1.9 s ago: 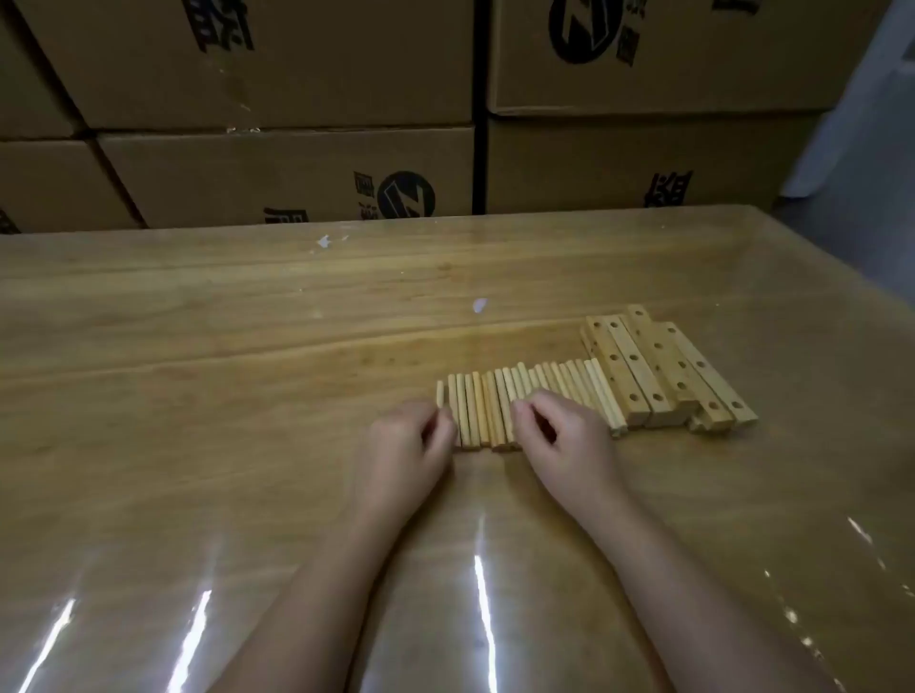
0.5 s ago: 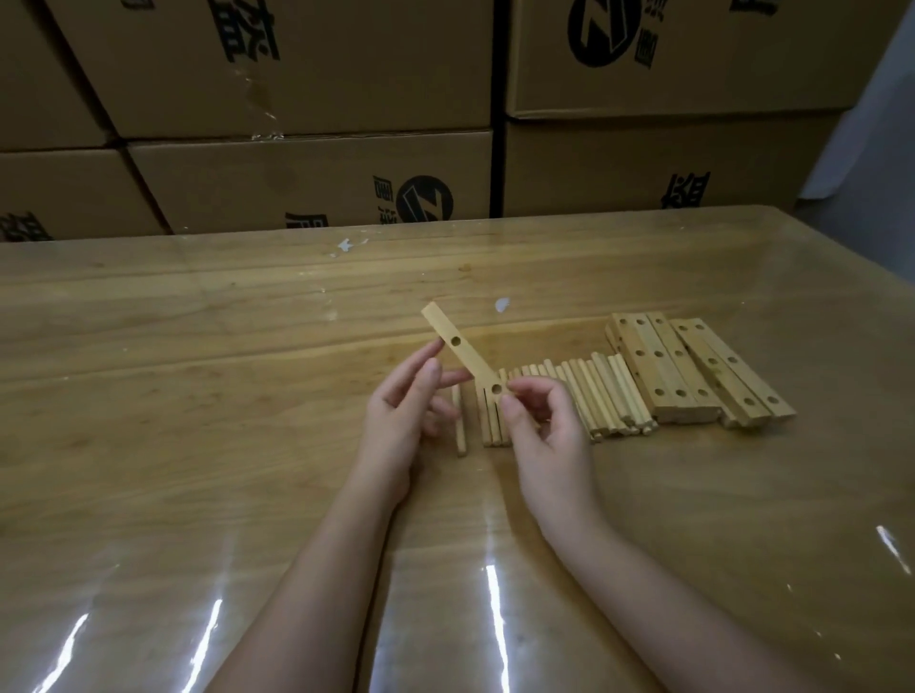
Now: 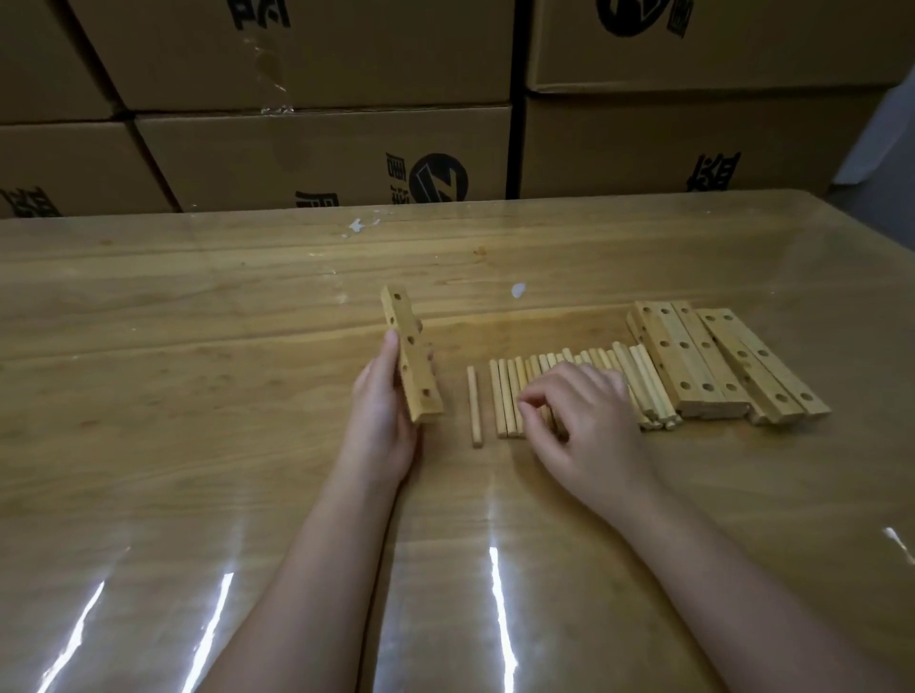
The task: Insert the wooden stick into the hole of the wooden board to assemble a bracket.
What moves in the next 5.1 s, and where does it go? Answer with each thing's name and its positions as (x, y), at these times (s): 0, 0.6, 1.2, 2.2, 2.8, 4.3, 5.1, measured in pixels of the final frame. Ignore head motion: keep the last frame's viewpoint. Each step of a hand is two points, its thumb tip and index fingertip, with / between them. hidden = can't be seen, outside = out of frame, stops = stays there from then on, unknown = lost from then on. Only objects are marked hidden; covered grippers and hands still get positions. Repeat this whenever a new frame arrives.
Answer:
wooden board with holes: (412, 353) (408, 358) (404, 360) (458, 373) (449, 370) (455, 373) (479, 380)
thin wooden stick: (475, 406) (465, 402) (525, 364) (476, 399) (476, 399) hidden hidden
thin wooden stick: hidden hidden hidden hidden hidden (570, 361) (588, 362)
left hand: (398, 330)/(427, 328) (396, 337)/(421, 335) (392, 337)/(419, 333) (443, 349)/(477, 352) (437, 351)/(473, 356) (443, 349)/(477, 363) (475, 362)/(490, 346)
right hand: (526, 403)/(522, 405) (481, 458)/(465, 442) (554, 379)/(555, 356) (475, 462)/(461, 414) (485, 443)/(483, 416) (581, 372)/(574, 353) (569, 362)/(568, 351)

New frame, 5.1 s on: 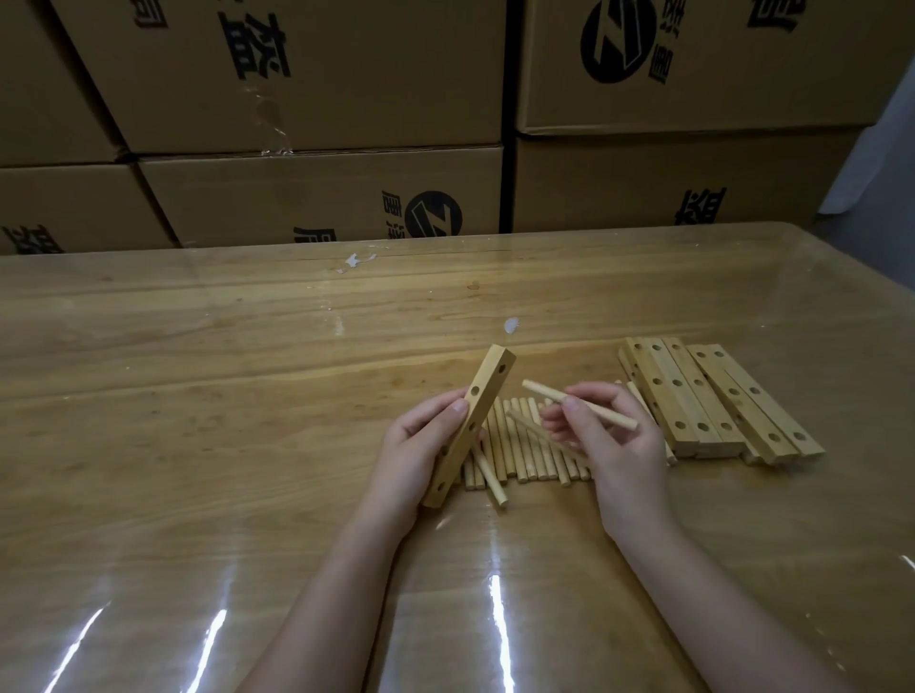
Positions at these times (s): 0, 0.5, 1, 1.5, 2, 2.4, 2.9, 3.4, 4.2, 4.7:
wooden board with holes: (469, 426) (476, 431) (485, 441) (451, 418) (438, 398) (450, 406) (479, 425) (480, 424) (485, 431) (475, 420)
thin wooden stick: (579, 404) (557, 411) (566, 411) (507, 342) (421, 309) (449, 314) (519, 335) (512, 333) (518, 341) (492, 324)
thin wooden stick: (548, 437) (548, 437) (548, 437) (548, 437) (539, 442) (580, 392) (545, 396) (543, 400) (543, 406) (524, 384)
left hand: (466, 406)/(482, 388) (477, 413)/(489, 394) (489, 424)/(504, 400) (445, 395)/(466, 384) (427, 386)/(453, 386) (437, 392)/(466, 395) (469, 410)/(492, 410) (470, 413)/(488, 408) (478, 422)/(490, 412) (467, 410)/(482, 403)
right hand: (560, 404)/(559, 394) (546, 412)/(549, 401) (555, 413)/(558, 402) (594, 395)/(594, 362) (526, 443)/(533, 436) (591, 388)/(594, 373) (559, 402)/(565, 392) (555, 405)/(561, 386) (550, 409)/(551, 378) (574, 399)/(581, 354)

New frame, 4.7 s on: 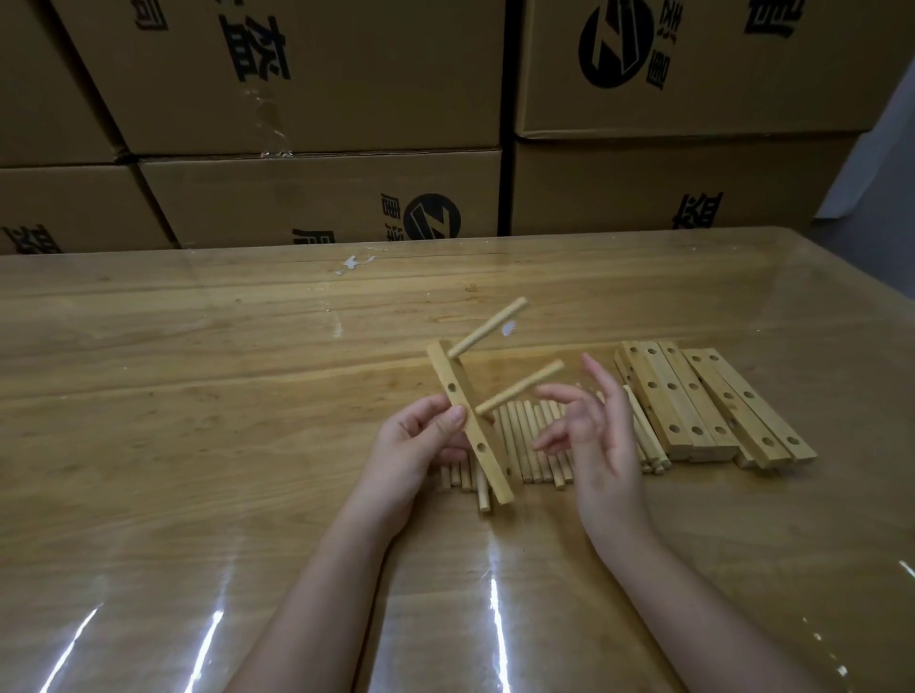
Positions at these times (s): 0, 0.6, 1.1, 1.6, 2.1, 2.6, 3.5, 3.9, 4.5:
wooden board with holes: (470, 423) (425, 392) (425, 387) (425, 386) (430, 387) (443, 396) (438, 397) (456, 396) (489, 394)
thin wooden stick: (488, 327) (392, 301) (389, 301) (401, 300) (413, 307) (439, 319) (392, 315) (401, 323) (427, 332)
thin wooden stick: (519, 387) (432, 334) (441, 331) (456, 340) (467, 352) (489, 371) (455, 341) (465, 338) (492, 336)
thin wooden stick: (480, 483) (486, 463) (530, 392) (530, 408) (532, 411) (536, 418) (519, 365) (532, 352) (558, 340)
left hand: (462, 412)/(477, 406) (411, 382)/(436, 379) (422, 391)/(428, 370) (428, 395)/(422, 367) (431, 398)/(425, 370) (446, 409)/(452, 385) (437, 401)/(440, 382) (446, 397)/(453, 388) (426, 390)/(429, 375)
right hand: (568, 402)/(576, 358) (473, 491)/(465, 470) (563, 408)/(556, 389) (573, 398)/(558, 394) (557, 407)/(545, 392) (550, 408)/(539, 391) (526, 427)/(524, 396) (529, 424)/(523, 399) (565, 404)/(561, 378)

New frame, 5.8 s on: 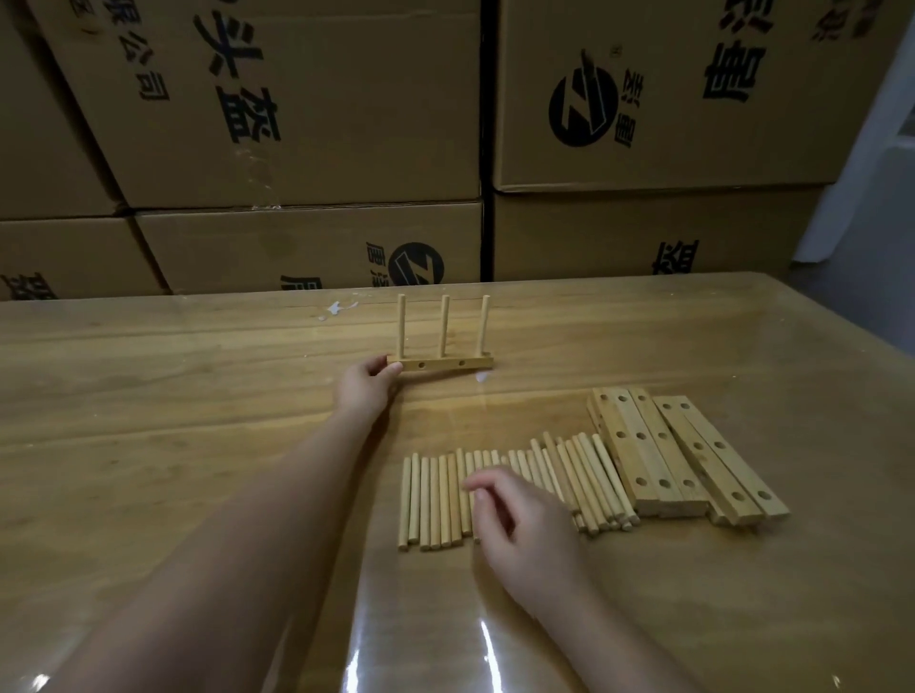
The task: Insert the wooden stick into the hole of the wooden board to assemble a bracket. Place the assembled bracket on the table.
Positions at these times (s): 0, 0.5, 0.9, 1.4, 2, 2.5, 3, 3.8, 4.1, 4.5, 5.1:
wooden board with holes: (732, 456) (732, 456) (732, 456) (732, 456) (724, 452) (712, 442) (677, 409) (431, 483) (373, 465) (365, 463) (337, 464)
thin wooden stick: hidden hidden hidden hidden hidden hidden hidden hidden hidden (595, 479) (581, 464)
left hand: (395, 364)/(385, 354) (403, 355)/(390, 347) (391, 365)/(377, 362) (392, 455)/(405, 446) (385, 473)/(402, 471) (389, 474)/(406, 472) (398, 475)/(413, 479) (407, 476)/(435, 462) (353, 452)/(394, 443) (345, 451)/(384, 441) (327, 443)/(365, 434)
right hand: (470, 496)/(448, 488) (432, 543)/(410, 532) (435, 542)/(412, 535) (462, 522)/(441, 510) (739, 479)/(774, 464) (719, 473)/(745, 462) (743, 454)/(742, 436) (501, 574)/(496, 537) (596, 511)/(589, 486) (590, 516)/(593, 477) (620, 484)/(605, 465)

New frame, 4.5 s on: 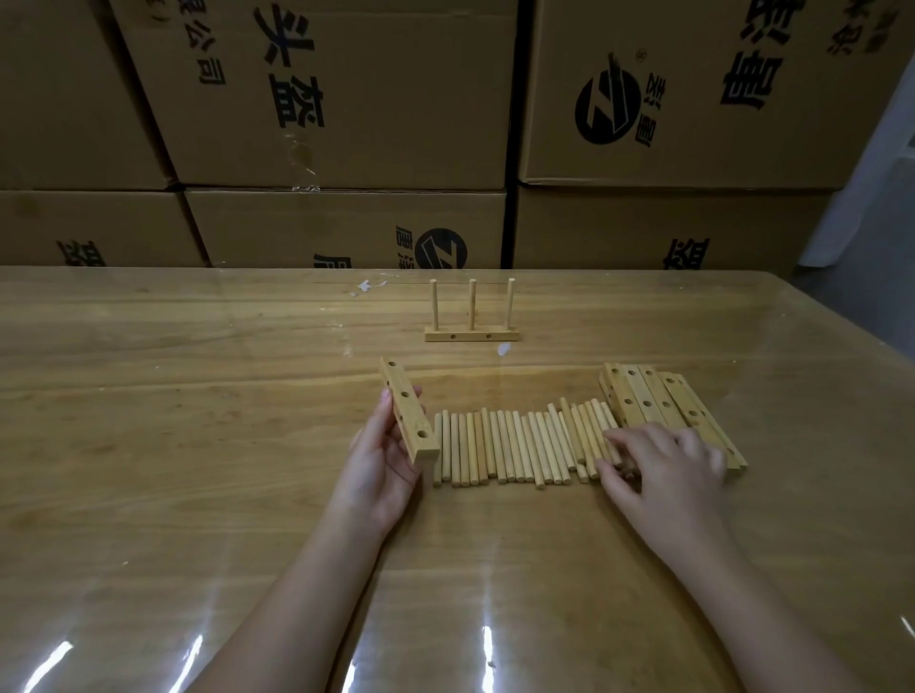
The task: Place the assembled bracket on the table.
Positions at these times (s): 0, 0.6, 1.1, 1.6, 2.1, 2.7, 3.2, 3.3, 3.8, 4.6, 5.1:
wooden board with holes: (409, 409) (384, 410) (429, 428) (452, 444) (468, 453) (467, 451) (470, 452) (472, 454) (467, 456) (472, 462) (470, 468)
thin wooden stick: (606, 434) (596, 416) (605, 434) (604, 437) (555, 427) (561, 429) (554, 429) (554, 430) (551, 440) (552, 440) (552, 450)
left hand: (395, 395)/(425, 392) (377, 391)/(409, 385) (426, 400)/(461, 407) (460, 417)/(480, 425) (478, 441)/(491, 413) (481, 448)/(494, 413) (484, 447)/(495, 409) (486, 448)/(496, 410) (480, 452)/(498, 419) stops
right hand: (600, 465)/(604, 434) (629, 434)/(617, 416) (619, 429)/(620, 415) (636, 426)/(619, 417) (586, 454)/(583, 440) (589, 455)/(585, 441) (579, 463)/(566, 439) (581, 462)/(568, 438) (580, 464)/(563, 463) (574, 467)/(559, 458) (575, 470)/(559, 483)

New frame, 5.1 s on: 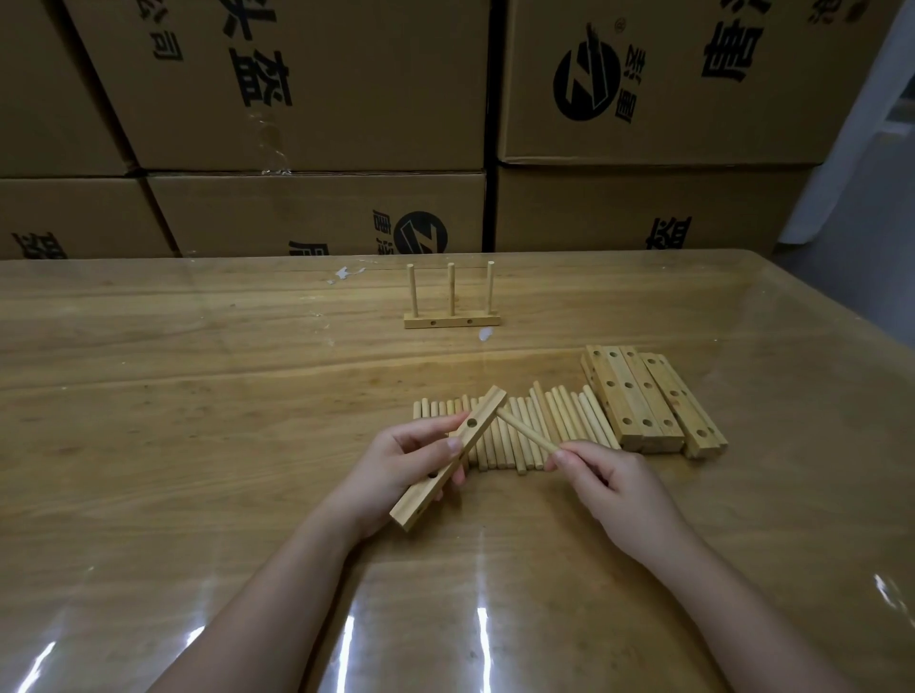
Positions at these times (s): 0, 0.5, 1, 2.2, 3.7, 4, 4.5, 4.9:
wooden board with holes: (449, 457) (451, 465) (448, 449) (493, 446) (420, 426) (419, 429) (423, 426) (459, 435)
thin wooden stick: (532, 436) (534, 441) (536, 420) (550, 441) (467, 345) (473, 348) stops
thin wooden stick: hidden hidden hidden hidden (578, 413) (588, 419) (587, 421) (532, 414)
left hand: (464, 443)/(478, 414) (463, 453)/(480, 422) (458, 432)/(474, 407) (496, 455)/(515, 407) (422, 400)/(450, 427) (422, 400)/(446, 431) (421, 395)/(458, 423) (454, 417)/(476, 425)
right hand: (556, 455)/(540, 469) (560, 454)/(547, 483) (566, 444)/(549, 438) (551, 440)/(534, 456) (561, 460)/(564, 419) (569, 454)/(573, 424) (610, 435)/(614, 431) (577, 430)/(563, 426)

